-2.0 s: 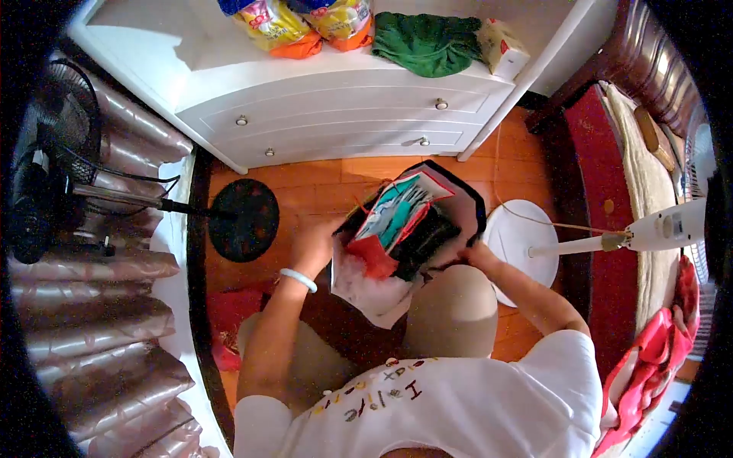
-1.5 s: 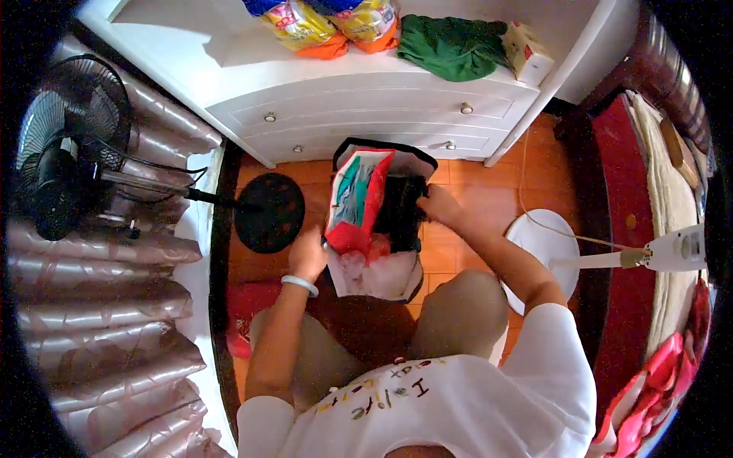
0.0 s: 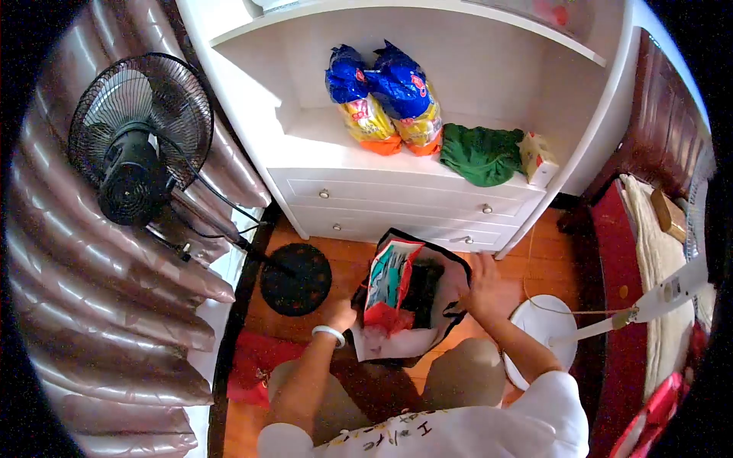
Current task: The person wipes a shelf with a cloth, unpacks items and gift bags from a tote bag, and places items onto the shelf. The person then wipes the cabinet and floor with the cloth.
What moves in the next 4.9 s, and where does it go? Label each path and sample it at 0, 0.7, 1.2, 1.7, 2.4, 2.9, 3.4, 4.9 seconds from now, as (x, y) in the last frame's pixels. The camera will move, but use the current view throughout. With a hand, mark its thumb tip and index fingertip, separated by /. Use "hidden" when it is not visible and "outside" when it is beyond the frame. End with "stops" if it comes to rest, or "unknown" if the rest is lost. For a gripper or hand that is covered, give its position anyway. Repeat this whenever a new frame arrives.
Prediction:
black tote bag with contents: (409, 298) (414, 300) (413, 313) (401, 307) (392, 307) (396, 306) (395, 307) (362, 295)
blue and yellow detergent bag: (361, 103) (361, 103) (361, 103) (361, 103) (361, 103) (352, 89) (369, 94) (378, 107)
left hand: (352, 311)/(349, 307) (359, 314)/(356, 311) (352, 310)/(352, 305) (338, 311)/(339, 309) (345, 312)/(346, 312) (345, 313)/(343, 314) (339, 313)/(337, 313) (287, 340)/(281, 347)
right hand: (457, 289)/(468, 263) (447, 312)/(449, 313) (437, 282)/(439, 278) (434, 314)/(434, 326) (401, 284)/(418, 278) (347, 125)/(334, 109) (381, 116)/(372, 95) (416, 269)/(419, 256)

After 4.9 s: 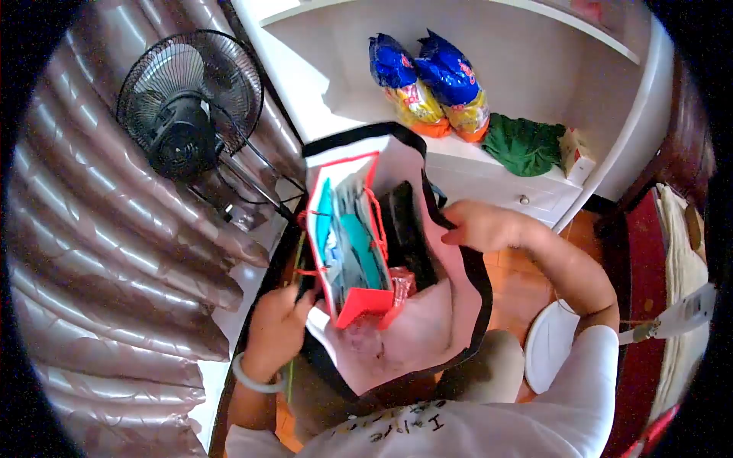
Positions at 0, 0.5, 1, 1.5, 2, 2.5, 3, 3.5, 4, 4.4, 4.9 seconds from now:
black tote bag with contents: (392, 261) (363, 133) (361, 136) (344, 121) (342, 109) (327, 108) (328, 107) (327, 106) (332, 119) stops
blue and yellow detergent bag: (456, 87) (456, 87) (456, 87) (456, 87) (456, 87) (456, 87) (456, 77) (448, 74) (452, 83) stops
green clothes hanger: (294, 298) (265, 144) (319, 228) (295, 171) (348, 228) (331, 212) (354, 218) (355, 221) (371, 283) (376, 282) (329, 242)
left hand: (313, 296)/(306, 303) (276, 115)/(273, 135) (408, 257)/(335, 222) (346, 148)/(300, 138) (350, 176)/(329, 169) (330, 178)/(310, 176) (349, 175)/(333, 175) (352, 177)/(347, 179) (373, 257)/(380, 257) (380, 266)/(388, 265) (323, 248)/(333, 248)
right hand: (447, 243)/(452, 233) (411, 85)/(414, 79) (415, 73)/(420, 72) (413, 49)/(414, 59) (372, 171)/(401, 152) (348, 162)/(365, 165) (455, 114)/(486, 94) (440, 104)/(475, 84) (455, 130)/(473, 111) (570, 164)/(580, 142) (574, 155)/(580, 145)

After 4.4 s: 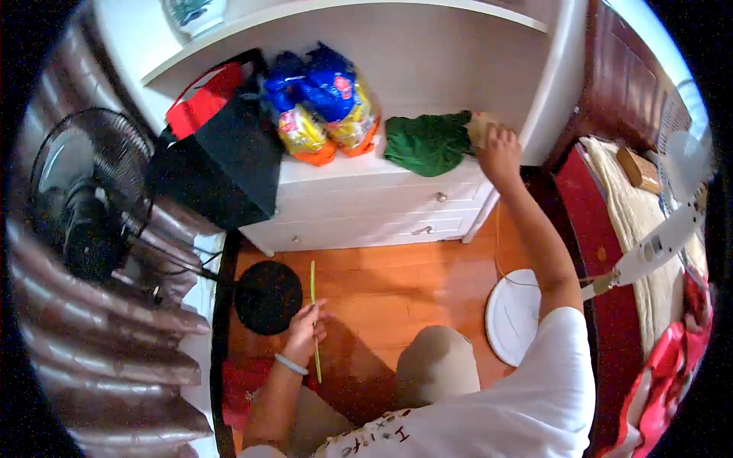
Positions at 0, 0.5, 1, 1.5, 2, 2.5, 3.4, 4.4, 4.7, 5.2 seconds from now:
green clothes hanger: (315, 321) (252, 303) (224, 407) (253, 426) (229, 388) (284, 331) (322, 292) (333, 313) (313, 315) (308, 310)
red fabric gift bag: (252, 389) (252, 389) (252, 389) (247, 396) (251, 372) (332, 337) (387, 298) (400, 301) (388, 301) (382, 292)
left hand: (313, 305)/(321, 301) (249, 310)/(259, 307) (238, 413)/(226, 413) (281, 415)/(249, 418) (247, 404)/(233, 396) (290, 355)/(285, 337) (328, 300)/(323, 301) (330, 297)/(338, 296) (318, 301)/(325, 296) (313, 317)/(315, 315)
right hand: (482, 149)/(489, 125) (486, 137)/(490, 126) (495, 129)/(503, 111) (449, 140)/(458, 120) (317, 343)/(305, 335) (345, 350)/(338, 349) (361, 321)/(353, 318) (369, 312)/(364, 314) (361, 297)/(355, 301) (359, 271)/(347, 278)

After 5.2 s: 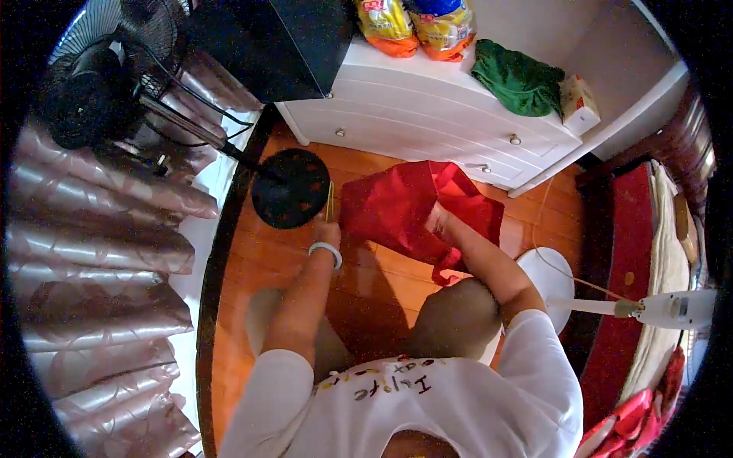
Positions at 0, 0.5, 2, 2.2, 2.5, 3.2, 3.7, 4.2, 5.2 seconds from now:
green clothes hanger: (330, 212) (343, 210) (345, 183) (332, 176) (343, 187) (325, 191) (323, 187) (304, 206) (360, 189)
red fabric gift bag: (418, 215) (419, 217) (396, 204) (392, 200) (393, 223) (389, 222) (387, 219) (389, 212) (383, 225)
left hand: (334, 220)/(336, 220) (347, 201)/(347, 196) (330, 205)/(323, 191) (322, 207)/(314, 191) (331, 222)/(324, 206) (318, 211)/(311, 201) (337, 191)/(320, 178) (319, 197)/(312, 192) (334, 215)/(350, 191)
right hand: (405, 184)/(387, 189) (380, 187)/(357, 193) (370, 184)/(363, 187) (390, 214)/(384, 207) (391, 256)/(372, 238) (402, 243)/(385, 224) (378, 262)/(360, 235) (408, 267)/(404, 264) (416, 262)/(408, 257)

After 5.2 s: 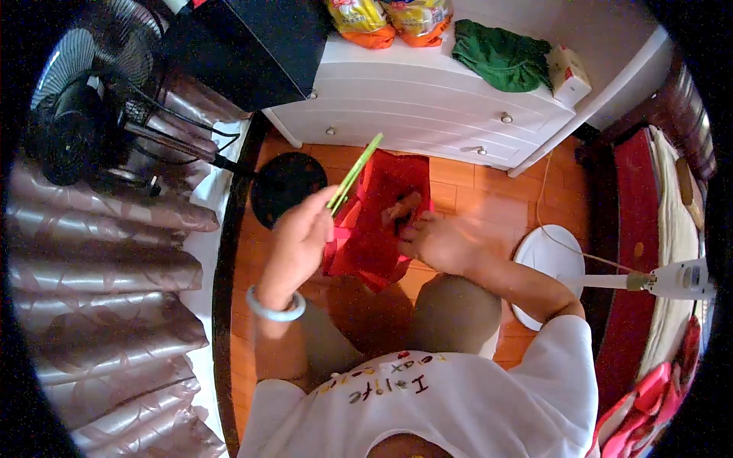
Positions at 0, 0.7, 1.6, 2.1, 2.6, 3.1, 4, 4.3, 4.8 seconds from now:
green clothes hanger: (346, 189) (383, 233) (394, 218) (394, 203) (375, 206) (372, 202) (363, 180) hidden hidden
red fabric gift bag: (380, 220) (392, 216) (401, 211) (395, 196) (379, 195) (371, 201) (384, 190) (396, 208) (356, 189)
left hand: (327, 216)/(340, 191) (376, 216)/(376, 200) (346, 205)/(337, 207) (348, 213)/(339, 212) (350, 211)/(345, 200) (339, 200)/(339, 201) (352, 190)/(350, 188) (366, 198)/(364, 196) (296, 200)/(301, 191)
right hand: (417, 253)/(409, 249) (413, 251)/(410, 246) (437, 225)/(428, 221) (432, 205)/(433, 189) (407, 188)/(428, 147) (386, 189)/(392, 188) (402, 174)/(411, 158) (360, 209)/(369, 190) (454, 170)/(450, 171)

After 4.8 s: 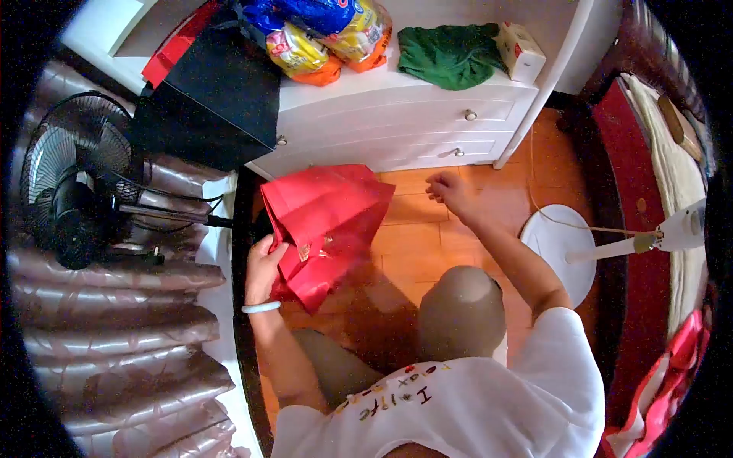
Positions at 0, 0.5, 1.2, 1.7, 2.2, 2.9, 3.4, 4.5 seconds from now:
red fabric gift bag: (324, 229) (264, 299) (245, 357) stops
small tissue pack: (520, 52) (520, 52) (518, 44) (473, 24) (324, 207) (315, 204) (342, 197) (352, 208)
green cloth: (450, 55) (450, 55) (450, 55) (450, 55) (450, 55) (445, 51) (450, 42) (469, 21)
left hand: (285, 245)/(288, 236) (226, 305)/(222, 296) (204, 338)/(203, 343) (279, 259)/(271, 243) (311, 213)/(313, 198) (308, 221)/(296, 207) (338, 227)/(336, 223) (334, 220)/(334, 216)
right hand: (430, 181)/(427, 182) (450, 173)/(447, 170) (498, 53)/(515, 33) (480, 42)/(491, 14) (336, 197)/(331, 177) (426, 62)/(444, 37) (452, 59)/(457, 45) (453, 35)/(461, 23)

